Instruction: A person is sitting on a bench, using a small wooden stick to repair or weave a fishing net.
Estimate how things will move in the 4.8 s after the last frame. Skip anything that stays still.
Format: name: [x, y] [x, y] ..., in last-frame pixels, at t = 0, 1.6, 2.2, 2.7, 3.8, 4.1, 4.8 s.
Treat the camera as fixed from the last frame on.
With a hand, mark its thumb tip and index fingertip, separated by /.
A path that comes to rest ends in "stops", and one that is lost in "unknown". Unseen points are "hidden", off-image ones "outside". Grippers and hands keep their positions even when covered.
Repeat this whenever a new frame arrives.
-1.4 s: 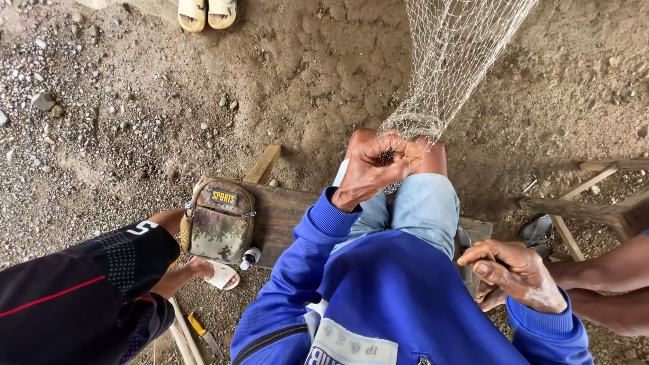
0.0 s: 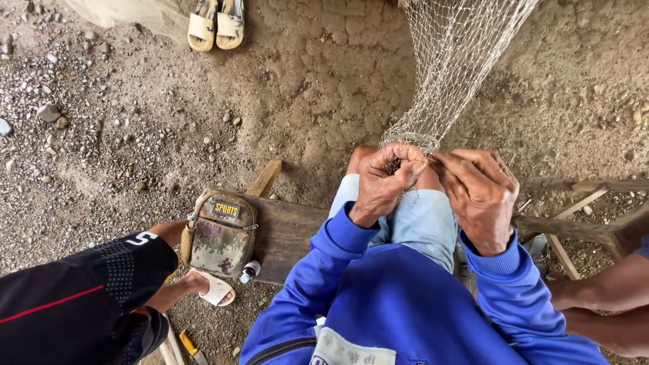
white fishing net: [453, 65] [469, 68] [470, 74] [479, 87] [471, 96] [466, 95] [465, 89]
small wooden netting stick: [434, 160] [473, 175] [532, 313] [407, 251] [410, 241] [406, 240] hidden
left hand: [428, 161]/[423, 162] [435, 163]/[434, 163] [428, 164]/[439, 166] [447, 181]/[452, 183] [445, 184]/[436, 185] [441, 181]/[436, 181] [430, 183]/[431, 178]
right hand: [444, 160]/[443, 150] [514, 213]/[460, 196] [510, 306]/[483, 307] [413, 258]/[402, 258] [413, 248]/[403, 249] [410, 246]/[400, 243] [453, 265]/[441, 248]

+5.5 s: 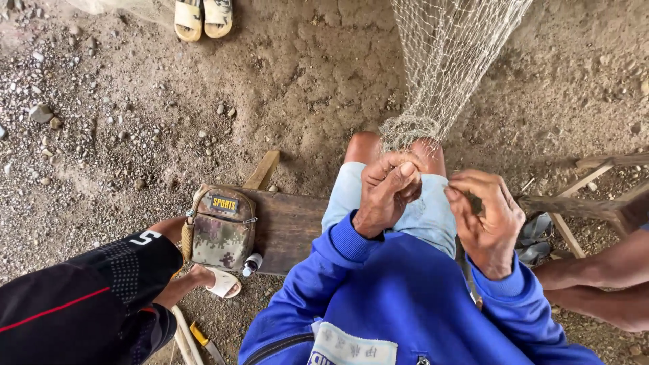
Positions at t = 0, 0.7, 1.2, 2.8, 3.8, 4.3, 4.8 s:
white fishing net: [446, 63] [455, 65] [465, 66] [453, 62] [454, 56] [459, 57] [451, 57]
small wooden netting stick: hidden hidden hidden hidden [501, 164] [452, 158] [568, 180]
left hand: [409, 168]/[417, 167] [413, 166]/[423, 166] [428, 170]/[432, 162] [421, 169]/[418, 161] [406, 169]/[415, 171] [412, 170]/[416, 172] [408, 161]/[411, 171]
right hand: [446, 189]/[450, 184] [437, 175]/[439, 175] [435, 180]/[438, 173] [477, 353]/[451, 339] [462, 168]/[457, 164] [434, 174]/[435, 159] [594, 233]/[549, 193]

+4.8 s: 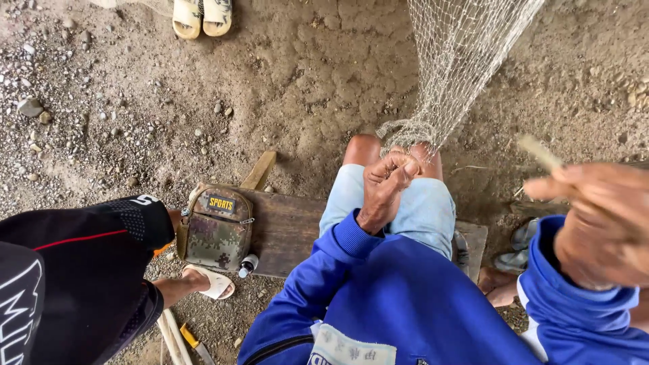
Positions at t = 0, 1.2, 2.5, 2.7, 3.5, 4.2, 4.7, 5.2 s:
white fishing net: [457, 63] [462, 55] [455, 64] [453, 65] [455, 66] [462, 72] [466, 81] [460, 82]
small wooden netting stick: [573, 187] [397, 96] [463, 149] [467, 149] [433, 269] [459, 270] [410, 252] [459, 259]
left hand: [412, 165]/[415, 174] [423, 167]/[416, 173] [412, 154]/[399, 180] [412, 153]/[402, 179] [410, 161]/[421, 167] [423, 176]/[421, 174] [427, 180]/[422, 179] [427, 178]/[430, 172]
right hand: [599, 239]/[554, 199] [385, 149]/[373, 150] [456, 166]/[452, 153] [460, 160]/[456, 153] [434, 302]/[427, 286] [458, 265]/[447, 264] [419, 260]/[410, 258] [444, 254]/[439, 247]

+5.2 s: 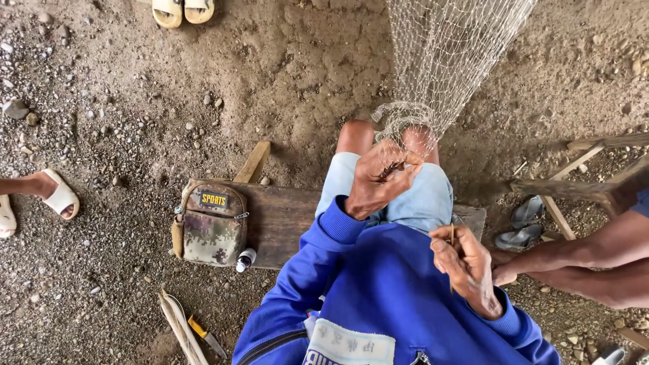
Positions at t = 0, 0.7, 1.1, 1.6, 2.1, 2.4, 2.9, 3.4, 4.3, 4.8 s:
white fishing net: [446, 63] [444, 67] [450, 52] [439, 46] [447, 44] [440, 40] [460, 45] [453, 43] [472, 54] [470, 60]
small wooden netting stick: [452, 248] [461, 207] [466, 180] [449, 161] [446, 143] [451, 145] [468, 164] [460, 161] [471, 183] [471, 194]
left hand: [416, 168]/[419, 161] [416, 172]/[417, 167] [413, 172]/[408, 169] [406, 159]/[401, 158] [411, 167]/[406, 162] [408, 160]/[402, 157] [415, 158]/[411, 154] [421, 163]/[417, 159] [420, 164]/[419, 160] [423, 170]/[427, 161]
right hand: [437, 244]/[433, 236] [410, 255]/[406, 250] [466, 148]/[452, 152] [430, 142]/[430, 142] [444, 114]/[427, 102] [437, 127]/[438, 125] [447, 146]/[455, 143] [439, 143]/[441, 131] [456, 161]/[461, 160] [449, 174]/[451, 168]

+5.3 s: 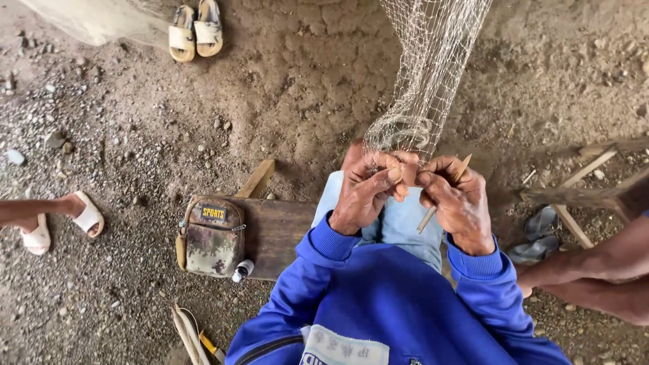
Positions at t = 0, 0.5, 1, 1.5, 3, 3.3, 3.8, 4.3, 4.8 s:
white fishing net: [429, 71] [426, 62] [419, 53] [412, 63] [403, 70] [400, 71] [405, 66] [404, 61] [398, 64]
small wooden netting stick: [444, 194] [458, 179] [428, 155] [424, 171] [414, 183] [407, 185] [419, 186] [421, 182] [416, 179]
left hand: [398, 171]/[398, 169] [400, 172]/[400, 169] [379, 173]/[380, 171] [372, 173]/[371, 169] [365, 172]/[368, 168] [365, 175]/[367, 169] [365, 166]/[369, 158] [388, 166]/[389, 155] [389, 168]/[385, 164]
right hand: [420, 178]/[422, 175] [450, 153]/[444, 160] [408, 135]/[407, 128] [403, 152]/[407, 144] [388, 164]/[389, 169] [383, 166]/[385, 169] [397, 171]/[397, 172] [399, 166]/[399, 166] [398, 154]/[396, 158]

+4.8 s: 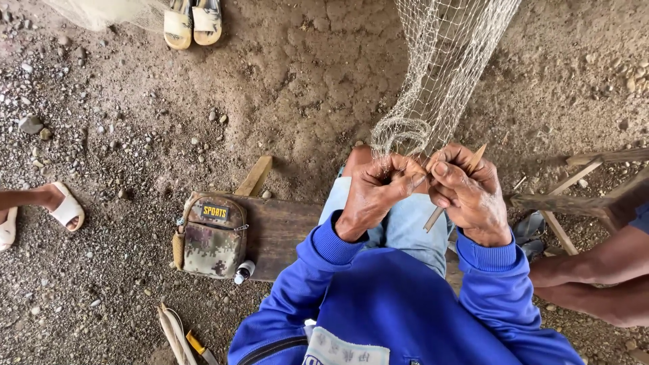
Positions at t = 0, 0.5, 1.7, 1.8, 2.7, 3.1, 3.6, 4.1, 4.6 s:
small wooden netting stick: [454, 189] [457, 187] [448, 188] [449, 185] [451, 193] [450, 182] [451, 196] stops
left hand: [429, 177]/[424, 172] [424, 179]/[418, 175] [421, 181]/[416, 172] [418, 181]/[414, 174] [416, 179]/[411, 176] [414, 176]/[411, 170] [411, 174]/[411, 165] [418, 168]/[421, 155] [408, 165]/[406, 166]
right hand: [437, 163]/[433, 166] [427, 168]/[427, 168] [435, 165]/[421, 161] [427, 167]/[420, 163] [434, 173]/[431, 175] [430, 161]/[425, 160] [428, 180]/[427, 178] [424, 184]/[426, 184] [425, 179]/[428, 183]

